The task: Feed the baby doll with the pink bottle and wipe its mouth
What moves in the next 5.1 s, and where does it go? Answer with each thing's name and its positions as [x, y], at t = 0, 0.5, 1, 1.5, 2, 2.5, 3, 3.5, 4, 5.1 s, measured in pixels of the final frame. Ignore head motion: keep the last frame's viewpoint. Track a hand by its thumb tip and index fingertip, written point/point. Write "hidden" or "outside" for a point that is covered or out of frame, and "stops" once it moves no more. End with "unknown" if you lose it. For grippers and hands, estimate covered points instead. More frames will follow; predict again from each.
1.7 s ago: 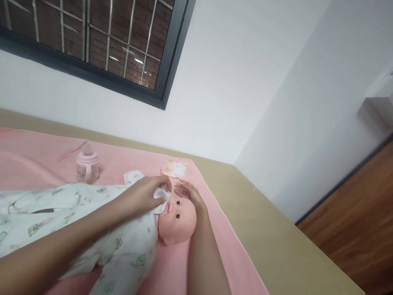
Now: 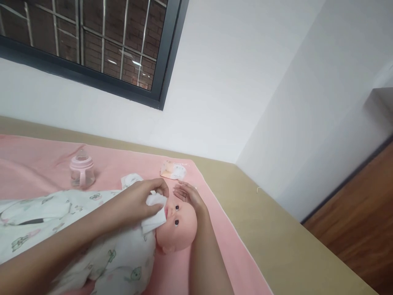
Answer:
white folded wipe: [155, 212] [154, 222] [153, 218] [156, 210] [158, 207] [160, 217] [161, 211] [154, 219] [152, 218] [161, 213]
left hand: [158, 205]/[165, 200] [156, 215]/[162, 209] [154, 210]/[160, 206] [156, 205]/[162, 201] [158, 201]/[163, 199] [164, 209]/[169, 207] [164, 203]/[170, 201] [157, 211]/[162, 206] [156, 210]/[160, 206] [165, 207]/[172, 202]

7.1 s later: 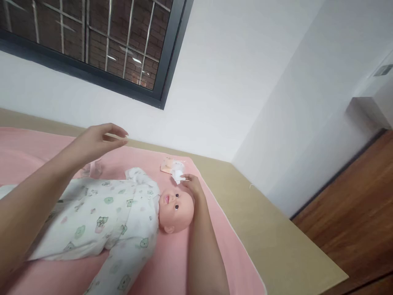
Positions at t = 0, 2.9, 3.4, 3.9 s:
white folded wipe: [178, 175] [172, 183] [176, 184] [176, 184]
clear bottle cap: hidden [190, 184] [191, 184] [197, 174]
left hand: [130, 141]/[124, 138] [97, 162]/[95, 143] unknown
right hand: [180, 183]/[180, 178] [171, 188]/[171, 177] [191, 184]/[197, 173] [191, 173]/[199, 167]

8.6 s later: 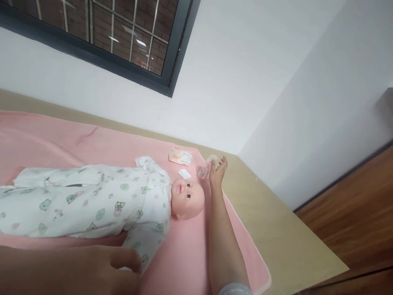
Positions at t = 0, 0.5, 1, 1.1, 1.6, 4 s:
pink baby bottle: [204, 170] [203, 170] [196, 157] [191, 153] [162, 149] [106, 148]
clear bottle cap: [212, 161] [211, 161] [210, 146] [206, 142] [171, 137] [200, 174]
right hand: [214, 162]/[222, 157] [207, 165]/[214, 155] [204, 151]/[214, 139] [198, 148]/[208, 133] [159, 150]/[172, 126] [202, 169]/[206, 167]

